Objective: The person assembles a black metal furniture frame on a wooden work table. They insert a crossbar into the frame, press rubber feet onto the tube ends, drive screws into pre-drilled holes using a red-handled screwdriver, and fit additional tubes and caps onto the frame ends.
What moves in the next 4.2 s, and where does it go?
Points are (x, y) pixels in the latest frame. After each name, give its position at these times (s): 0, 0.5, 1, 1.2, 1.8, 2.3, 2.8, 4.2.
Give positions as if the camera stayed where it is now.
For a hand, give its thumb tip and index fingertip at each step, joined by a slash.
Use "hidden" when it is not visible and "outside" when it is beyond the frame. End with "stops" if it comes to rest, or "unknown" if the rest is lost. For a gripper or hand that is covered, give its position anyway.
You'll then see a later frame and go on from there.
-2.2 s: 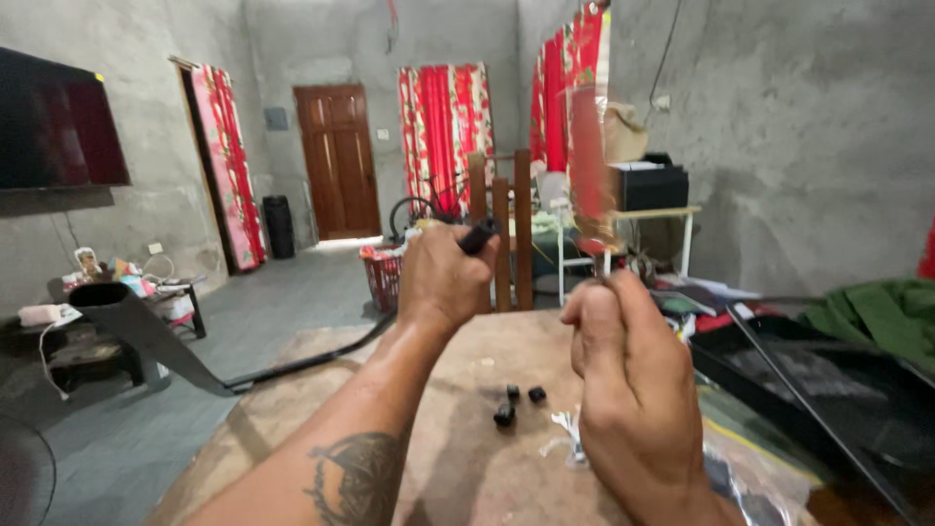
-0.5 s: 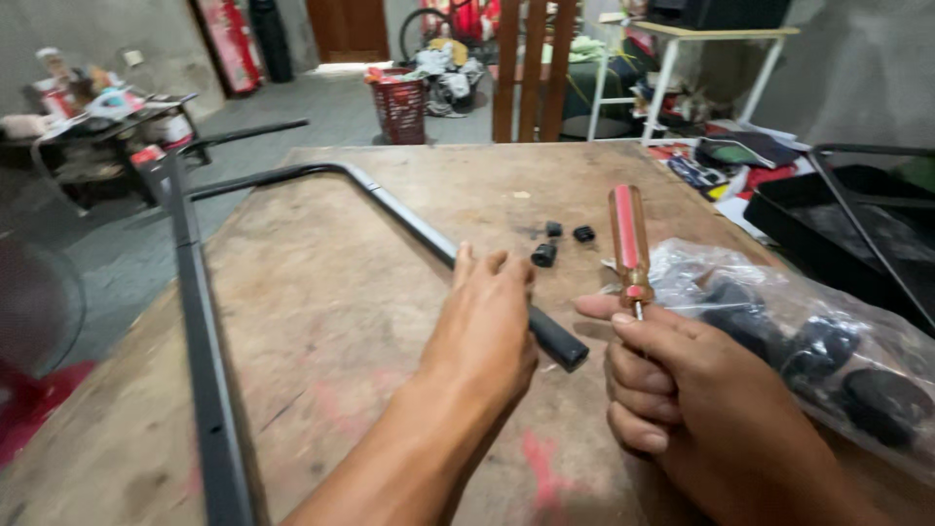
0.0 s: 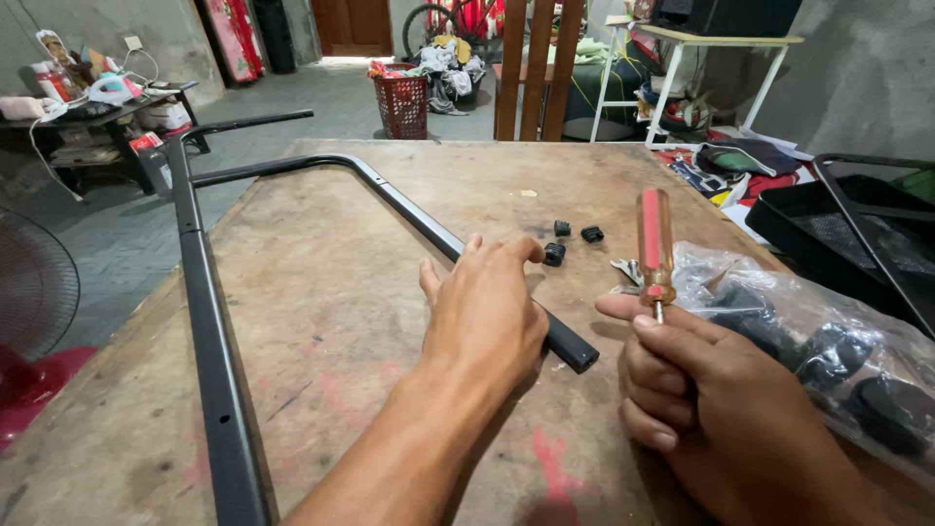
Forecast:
black metal tube frame: (278, 167) (278, 167) (278, 167) (278, 167) (266, 163) (262, 159) (267, 151) (276, 157)
red-handled screwdriver: (657, 292) (669, 294) (651, 354) (632, 342) (630, 334) stops
black ribbed end cap: (554, 253) (554, 253) (554, 253) (554, 253) (557, 250) (551, 243) hidden (403, 242)
left hand: (513, 300)/(537, 251) (521, 293)/(536, 256) (232, 294)/(206, 293) (220, 383)/(150, 401) (325, 379)/(253, 417) (316, 347)/(258, 363) (264, 266)/(267, 278) (325, 193)/(338, 191)
right hand: (649, 326)/(613, 312) (667, 332)/(635, 320) (664, 385)/(667, 363) (648, 363)/(648, 339) (552, 256)/(566, 231) (547, 255)/(550, 234) (544, 229)/(542, 208) (415, 250)/(420, 238)

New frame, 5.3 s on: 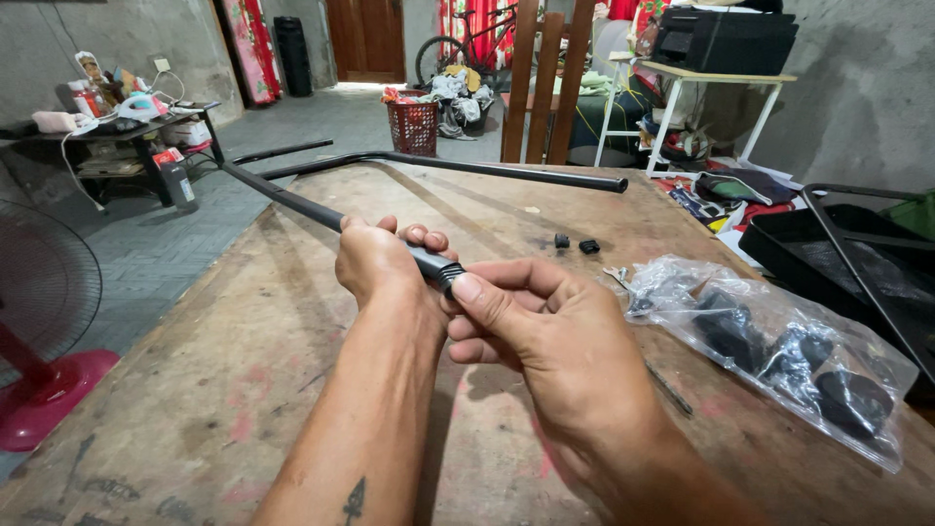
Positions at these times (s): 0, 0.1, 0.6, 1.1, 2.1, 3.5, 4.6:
red-handled screwdriver: (660, 383) (660, 383) (660, 383) (660, 383) (660, 383) (660, 383) (658, 187)
black ribbed end cap: (451, 276) (450, 277) (449, 291) (458, 286) (447, 292) (459, 260) (503, 20)
left hand: (345, 220)/(385, 225) (357, 222)/(383, 225) (375, 238)/(384, 232) (374, 231)/(381, 226) (374, 237)/(381, 232) (380, 209)/(383, 209) (409, 34)/(420, 24)
right hand: (470, 282)/(460, 285) (471, 282)/(464, 280) (472, 296)/(465, 292) (485, 289)/(471, 285) (469, 290)/(453, 280) (509, 233)/(494, 240) (677, 201)/(675, 234)

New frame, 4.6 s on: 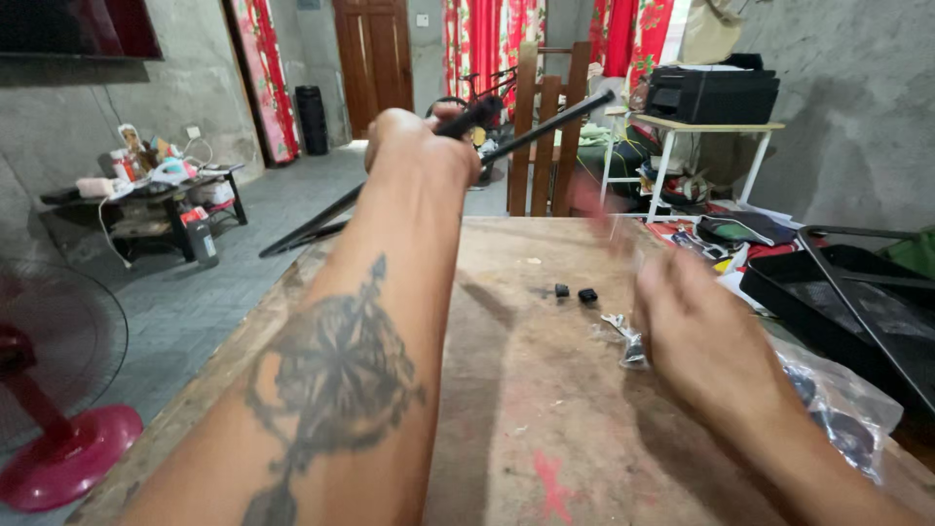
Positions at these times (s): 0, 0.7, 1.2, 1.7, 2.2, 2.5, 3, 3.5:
black metal tube frame: (324, 232) (334, 218) (334, 221) (335, 219) (346, 221) (338, 219) (299, 247) (345, 214)
red-handled screwdriver: (625, 251) (536, 151) (581, 111) (535, 130) (622, 123) (526, 168) (576, 136) (564, 324)
black ribbed end cap: (489, 107) (480, 109) (488, 115) (485, 112) (498, 114) (481, 118) (474, 76) (457, 256)
left hand: (408, 120)/(418, 112) (404, 124)/(420, 121) (401, 133)/(412, 133) (404, 127)/(421, 125) (408, 123)/(424, 124) (408, 128)/(425, 128) (401, 102)/(428, 103) (385, 229)/(402, 219)
right hand: (644, 262)/(648, 290) (532, 210)/(523, 238) (554, 172)/(537, 216) (532, 192)/(520, 227) (573, 187)/(552, 224) (524, 219)/(520, 239) (549, 187)/(530, 210) (605, 320)/(619, 351)

